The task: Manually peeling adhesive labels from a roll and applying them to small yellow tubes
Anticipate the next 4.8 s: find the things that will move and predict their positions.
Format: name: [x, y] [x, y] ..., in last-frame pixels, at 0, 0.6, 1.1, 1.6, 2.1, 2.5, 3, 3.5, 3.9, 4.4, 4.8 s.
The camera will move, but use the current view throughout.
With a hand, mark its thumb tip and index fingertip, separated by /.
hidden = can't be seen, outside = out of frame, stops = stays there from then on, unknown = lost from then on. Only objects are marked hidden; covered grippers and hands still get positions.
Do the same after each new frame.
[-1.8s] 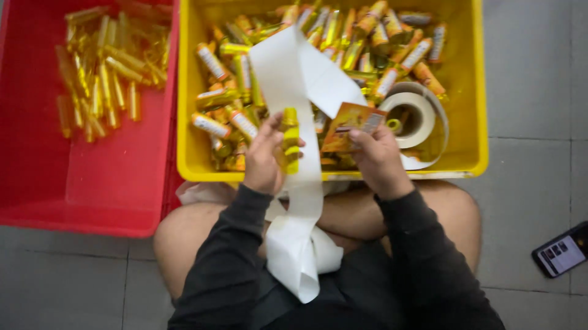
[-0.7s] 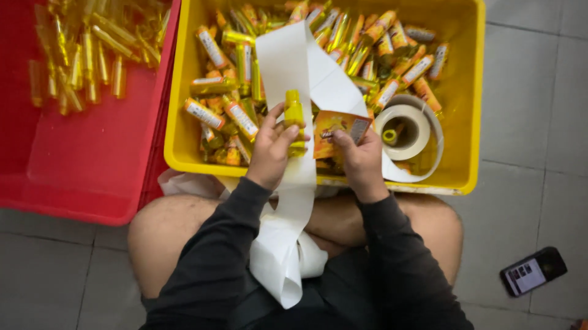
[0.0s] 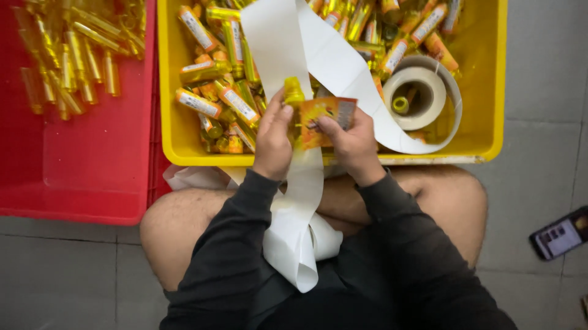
orange adhesive label: [327, 122] [321, 117] [319, 120] [319, 121] [317, 122] [313, 116] [318, 114] [315, 117] [311, 117] [311, 113] [311, 111]
left hand: [284, 106]/[288, 83] [281, 101]/[290, 77] [283, 102]/[295, 81] [284, 101]/[298, 79] [284, 103]/[299, 80] [276, 101]/[292, 78] [319, 137]/[296, 87] [289, 105]/[298, 85] [300, 112]/[295, 85] [314, 132]/[294, 82] [316, 128]/[290, 84]
right hand: [320, 118]/[324, 115] [315, 114]/[319, 115] [313, 116]/[317, 117] [313, 116]/[316, 117] [311, 116]/[315, 119] [319, 109]/[319, 115] [343, 98]/[337, 110] [336, 100]/[331, 114] [333, 100]/[330, 114] [334, 97]/[329, 110] [338, 97]/[330, 103]

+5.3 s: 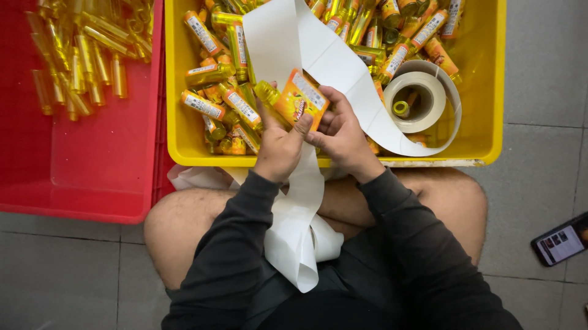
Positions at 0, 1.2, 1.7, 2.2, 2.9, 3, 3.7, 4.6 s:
small yellow tube: [281, 106] [300, 109] [306, 109] [308, 110] [306, 109] [306, 109] [308, 107] [310, 105]
orange adhesive label: [301, 101] [314, 93] [317, 90] [317, 95] [315, 97] [315, 98] [319, 101] [319, 102]
left hand: [308, 118]/[275, 85] [303, 116]/[287, 98] [298, 112]/[292, 95] [302, 114]/[290, 98] [297, 111]/[286, 96] [302, 113]/[287, 97] stops
right hand: [305, 136]/[323, 83] [324, 119]/[325, 95] [340, 109]/[337, 81] [335, 108]/[338, 79] [341, 105]/[335, 80] [338, 107]/[334, 82] [329, 111]/[333, 85] [335, 110]/[335, 84]

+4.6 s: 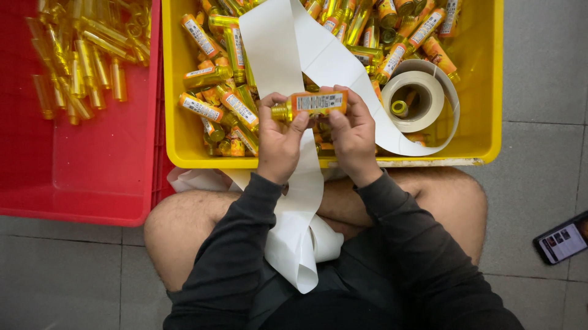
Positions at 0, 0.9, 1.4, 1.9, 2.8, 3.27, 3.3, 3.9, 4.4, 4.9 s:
small yellow tube: [310, 106] [305, 107] [304, 111] [305, 114] [239, 129] [207, 137] stops
orange adhesive label: [319, 103] [313, 107] [313, 114] [313, 119] [241, 130] [207, 135] stops
label roll strip with white backing: [307, 176] [307, 176] [307, 176] [307, 176] [289, 149] [267, 139] [266, 142] [302, 201] [348, 226] [345, 231]
orange adhesive label: hidden hidden hidden hidden hidden hidden hidden [303, 169] [350, 222] [347, 229]
left hand: [305, 114]/[285, 100] [298, 110]/[282, 104] [297, 113]/[277, 107] [298, 113]/[278, 109] [221, 105]/[193, 87] [230, 88]/[229, 80] [230, 92]/[226, 80] [293, 227]/[266, 166] [340, 242]/[339, 224] [333, 245]/[332, 230]
right hand: [334, 110]/[334, 85] [333, 108]/[334, 83] [330, 111]/[333, 100] [327, 113]/[334, 108] [299, 124]/[313, 109] [289, 167]/[292, 170] [286, 177]/[290, 179] [343, 235]/[330, 223] [352, 243]/[367, 213] [343, 245]/[363, 217]

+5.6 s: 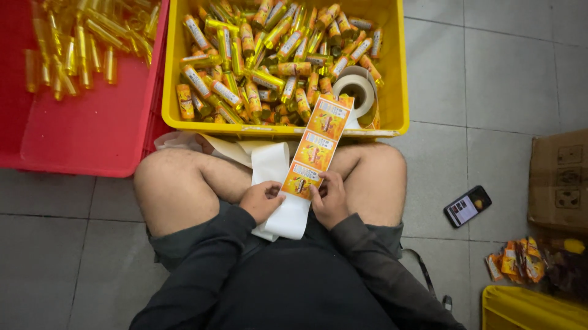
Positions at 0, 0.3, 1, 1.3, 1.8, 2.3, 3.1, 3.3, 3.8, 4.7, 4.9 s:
label roll strip with white backing: [300, 187] [298, 186] [302, 178] [304, 182] [301, 184] [297, 175] [301, 188] stops
orange adhesive label: [302, 182] [302, 181] [310, 164] [315, 168] [316, 170] [298, 171] [202, 134] [99, 135] [75, 76] [216, 88] [277, 95]
small yellow tube: [110, 65] [110, 65] [110, 65] [110, 65] [110, 65] [110, 65] [110, 65] [110, 65] [81, 80] [98, 77] [195, 75]
left hand: [283, 200]/[283, 189] [284, 198]/[283, 188] [295, 185]/[297, 180] [296, 189]/[302, 184] [290, 192]/[301, 187] [291, 189]/[299, 190] [205, 180]/[190, 142] [108, 154]/[93, 135] [70, 89]/[61, 74] [98, 81]/[77, 62] [185, 74]/[174, 54]
right hand: [311, 185]/[319, 175] [305, 186]/[317, 178] [297, 184]/[301, 174] [300, 184]/[304, 172] [305, 186]/[305, 178] [301, 185]/[295, 179] [210, 153]/[210, 137] [109, 169]/[92, 123] [79, 76]/[95, 88] [226, 95]/[230, 101] [280, 93]/[281, 91]

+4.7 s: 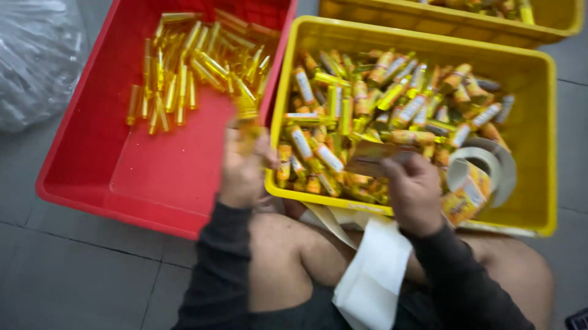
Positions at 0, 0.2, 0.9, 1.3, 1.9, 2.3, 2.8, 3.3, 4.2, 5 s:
orange adhesive label: [377, 159] [466, 188] [458, 172] [448, 168] [436, 167] [435, 168] [436, 167] [440, 165] [429, 167] [425, 165]
small yellow tube: [246, 124] [341, 133] [379, 152] [385, 159] [391, 159] [390, 160] [390, 161] [393, 160] [380, 164] [380, 160]
left hand: [261, 140]/[247, 120] [369, 155]/[356, 128] [418, 148]/[408, 132] [415, 148]/[416, 137] [433, 144]/[427, 133] [429, 146]/[427, 134] [425, 149]/[429, 136] [439, 165]/[438, 139] [429, 153]/[429, 153] [427, 164]/[424, 148]
right hand: [389, 169]/[391, 176] [471, 187]/[474, 185] [461, 166]/[457, 164] [448, 166]/[448, 163] [437, 163]/[438, 163] [435, 164]/[438, 163] [437, 164]/[438, 163] [453, 154]/[445, 162] [440, 156]/[434, 164] [444, 154]/[437, 163]

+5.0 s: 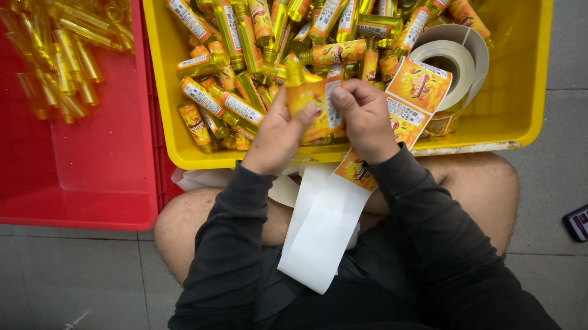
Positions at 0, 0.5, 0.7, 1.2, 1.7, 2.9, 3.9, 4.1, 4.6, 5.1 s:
orange adhesive label: [315, 110] [313, 111] [305, 113] [296, 103] [311, 83] [321, 80] [320, 91] [321, 94] [321, 98] [317, 102]
small yellow tube: [298, 99] [295, 101] [288, 104] [283, 101] [297, 88] [310, 89] [312, 93] [312, 94] [312, 99] [308, 102]
left hand: [311, 110]/[312, 86] [320, 115]/[313, 94] [301, 95]/[306, 95] [293, 95]/[292, 87] [296, 94]/[283, 72] [298, 97]/[293, 80] [305, 98]/[297, 81] [316, 103]/[295, 90] [319, 105]/[297, 95] [310, 101]/[294, 97]
right hand: [337, 88]/[334, 102] [334, 92]/[330, 104] [321, 105]/[317, 108] [303, 132]/[307, 89] [323, 104]/[337, 67] [347, 79]/[351, 62] [348, 80]/[342, 59] [328, 96]/[340, 67] [325, 95]/[342, 73] [336, 85]/[338, 82]

